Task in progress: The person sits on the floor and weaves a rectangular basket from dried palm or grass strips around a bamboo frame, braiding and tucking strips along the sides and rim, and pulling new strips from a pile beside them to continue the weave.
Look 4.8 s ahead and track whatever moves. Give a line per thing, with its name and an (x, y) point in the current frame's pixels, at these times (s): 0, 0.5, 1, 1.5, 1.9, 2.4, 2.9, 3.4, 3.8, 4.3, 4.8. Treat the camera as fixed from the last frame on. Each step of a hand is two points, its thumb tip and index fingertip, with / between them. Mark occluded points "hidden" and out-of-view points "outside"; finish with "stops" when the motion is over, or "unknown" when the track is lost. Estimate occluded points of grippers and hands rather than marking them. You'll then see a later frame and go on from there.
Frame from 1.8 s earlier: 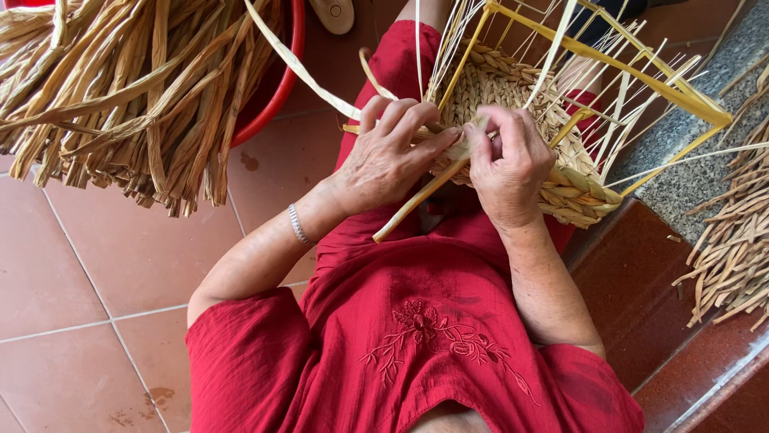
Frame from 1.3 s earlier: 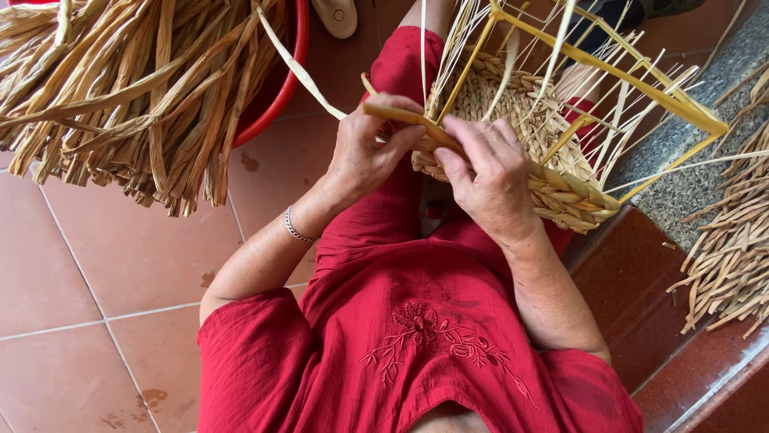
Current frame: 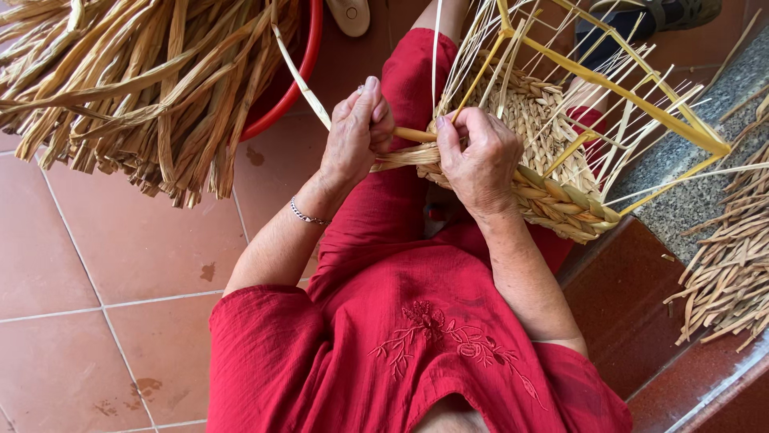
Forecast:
woven basket with yellow frame: (555, 135) (558, 136) (558, 132) (561, 124) (566, 41) (545, 50) (561, 72) (511, 90) (515, 79) (529, 77) (526, 78)
left hand: (369, 82)/(371, 115) (397, 165)/(389, 143) (389, 111)/(387, 108) (353, 110)/(351, 104) (371, 81)/(371, 53) (451, 9)/outside (441, 26)/(422, 20) (402, 92)/(395, 84) (553, 166)/(576, 147) (610, 116)/(611, 109) (583, 172)/(601, 127)
right hand: (442, 116)/(452, 126) (447, 128)/(455, 102) (453, 122)/(451, 103) (448, 93)/(453, 92) (690, 64)/(701, 29) (634, 136)/(642, 117) (652, 142)/(686, 130) (621, 152)/(621, 138) (590, 153)/(604, 139) (614, 142)/(619, 135) (603, 144)/(603, 140)

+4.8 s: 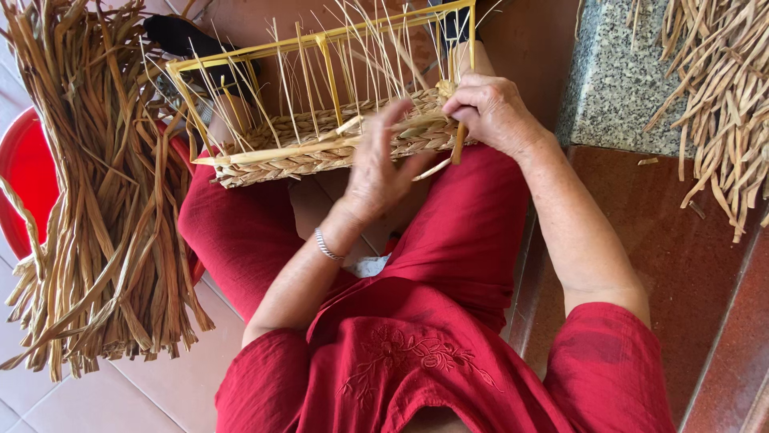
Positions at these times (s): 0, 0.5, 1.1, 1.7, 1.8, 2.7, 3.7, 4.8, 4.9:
woven basket with yellow frame: (334, 106) (333, 104) (325, 86) (330, 92) (330, 91) (335, 90) (333, 88) (349, 50) (345, 44)
left hand: (427, 154)/(406, 111) (378, 158)/(376, 150) (376, 120)/(366, 120) (370, 124)/(363, 113) (369, 121)/(361, 114) (390, 99)/(400, 72) (399, 125)/(397, 84) (291, 167)/(269, 178) (246, 194)/(230, 207)
right hand: (450, 108)/(445, 106) (448, 82)/(460, 92) (563, 143)/(563, 137) (522, 163)/(526, 150) (494, 148)/(494, 128) (444, 83)/(438, 80) (431, 95)/(426, 89) (433, 27)/(442, 23) (435, 27)/(442, 21)

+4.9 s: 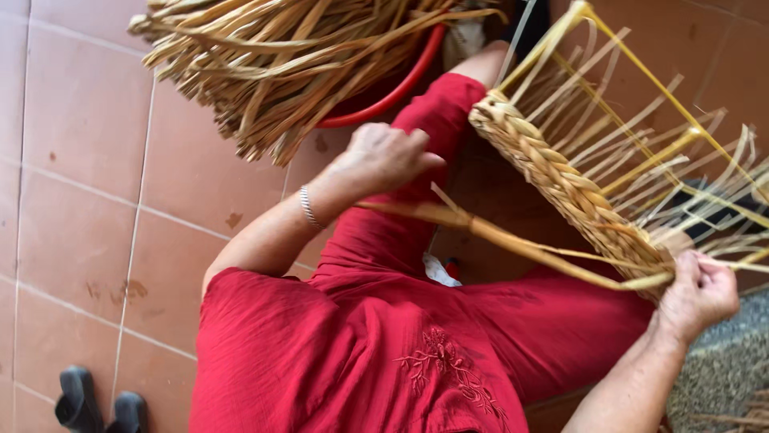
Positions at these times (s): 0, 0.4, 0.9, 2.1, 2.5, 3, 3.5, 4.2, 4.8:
woven basket with yellow frame: (613, 162) (608, 160) (608, 167) (551, 186) (551, 186) (562, 191) (552, 178) (560, 191) (552, 184)
long dried weaving strip: hidden (262, 40) hidden (505, 154) (540, 178) (515, 160) (560, 163) (566, 152) (451, 184)
left hand: (434, 163)/(408, 151) (212, 19)/(189, 21) outside (599, 275)/(610, 271) (517, 265)/(528, 261) (595, 232)/(636, 234) (596, 239)/(594, 229) (591, 278)/(594, 274) (511, 228)/(529, 229)
right hand: (685, 244)/(695, 249) (685, 243)/(698, 238) (674, 253)/(687, 257) (632, 268)/(639, 276) (636, 260)/(629, 254) (614, 270)/(623, 268) (616, 271)/(622, 270) (606, 258)/(608, 260) (614, 248)/(611, 260)

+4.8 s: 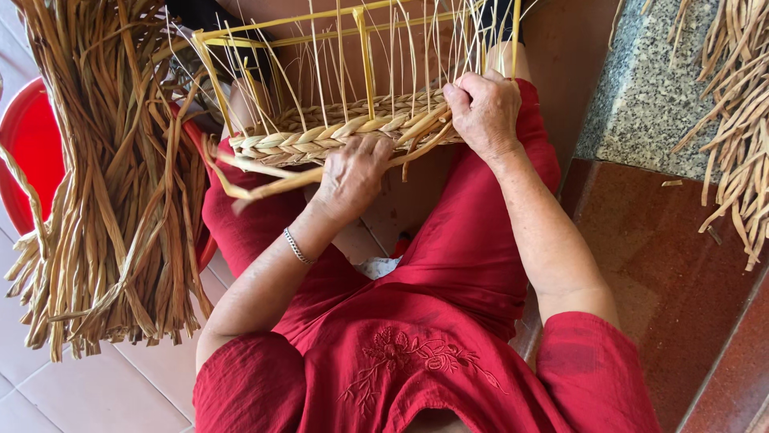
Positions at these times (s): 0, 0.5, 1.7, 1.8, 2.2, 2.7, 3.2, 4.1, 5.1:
woven basket with yellow frame: (367, 94) (369, 89) (366, 84) (364, 85) (369, 91) (368, 91) (366, 98) (372, 91) (396, 122)
long dried weaving strip: (306, 178) (298, 133) (334, 101) (337, 103) (316, 95) (298, 152) (336, 151) stops
left hand: (374, 156)/(385, 143) (382, 164)/(387, 132) (440, 51)/(434, 45) (420, 52)/(425, 47) (424, 140)/(436, 131) (373, 143)/(373, 132) (246, 133)/(238, 131) (251, 111)/(235, 122) (268, 171)/(257, 170)
right hand: (445, 83)/(456, 92) (439, 66)/(437, 67) (447, 93)/(443, 88) (445, 91)/(441, 86) (427, 88)/(426, 86) (424, 77)/(431, 87) (524, 69)/(540, 57) (469, 91)/(517, 49) (500, 153)/(545, 111)

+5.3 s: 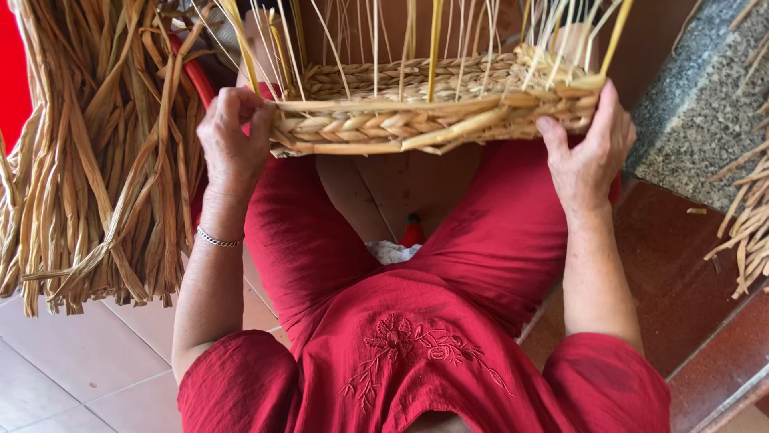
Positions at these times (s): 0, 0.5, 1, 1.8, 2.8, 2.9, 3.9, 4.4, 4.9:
woven basket with yellow frame: (427, 82) (419, 77) (416, 75) (419, 62) stops
long dried weaving strip: (384, 147) (361, 154) (432, 118) (380, 102) (331, 122) (331, 135) (350, 141) (363, 14) (429, 44)
left hand: (272, 108)/(257, 105) (431, 157)/(426, 118) (396, 111)/(411, 85) (491, 57)/(486, 39) (414, 110)/(412, 77) (405, 122)/(407, 106) (374, 142)/(377, 131) (444, 91)/(449, 63) (411, 72)/(433, 87)
right hand: (542, 125)/(608, 84) (497, 102)/(482, 78) (474, 100)/(480, 94) (490, 87)/(493, 80) (473, 85)/(477, 86) (473, 76)/(481, 81) (478, 129)/(463, 108) (470, 95)/(477, 87) (464, 88)/(470, 81)

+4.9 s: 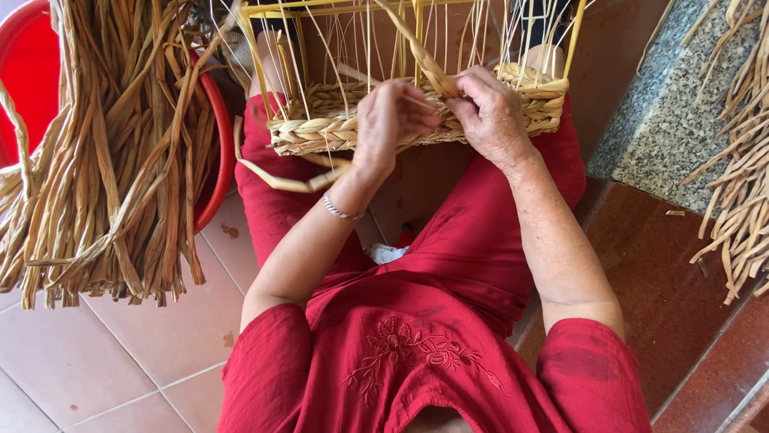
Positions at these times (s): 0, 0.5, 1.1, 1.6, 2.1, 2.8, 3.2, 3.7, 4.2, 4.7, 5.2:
long dried weaving strip: (408, 38) (363, 176) (334, 183) (334, 183) (334, 183) (304, 201) (295, 68) (426, 9) (422, 24) (423, 29) (269, 159)
left hand: (401, 82)/(421, 96) (380, 94)/(408, 53) (326, 141)/(312, 139) (294, 143)/(290, 130) (341, 75)/(337, 76) (388, 168)/(383, 158) (376, 119)/(393, 86) (410, 67)/(416, 41) (385, 83)/(391, 73) (405, 84)/(395, 73) (336, 136)/(338, 137)
right hand: (450, 99)/(454, 92) (436, 106)/(440, 104) (440, 80)/(447, 53) (431, 86)/(428, 88) (396, 123)/(396, 118) (438, 97)/(427, 87) (416, 100)/(429, 94) (423, 62)/(423, 59) (425, 83)/(427, 52) (407, 75)/(420, 67) (438, 51)/(455, 20)

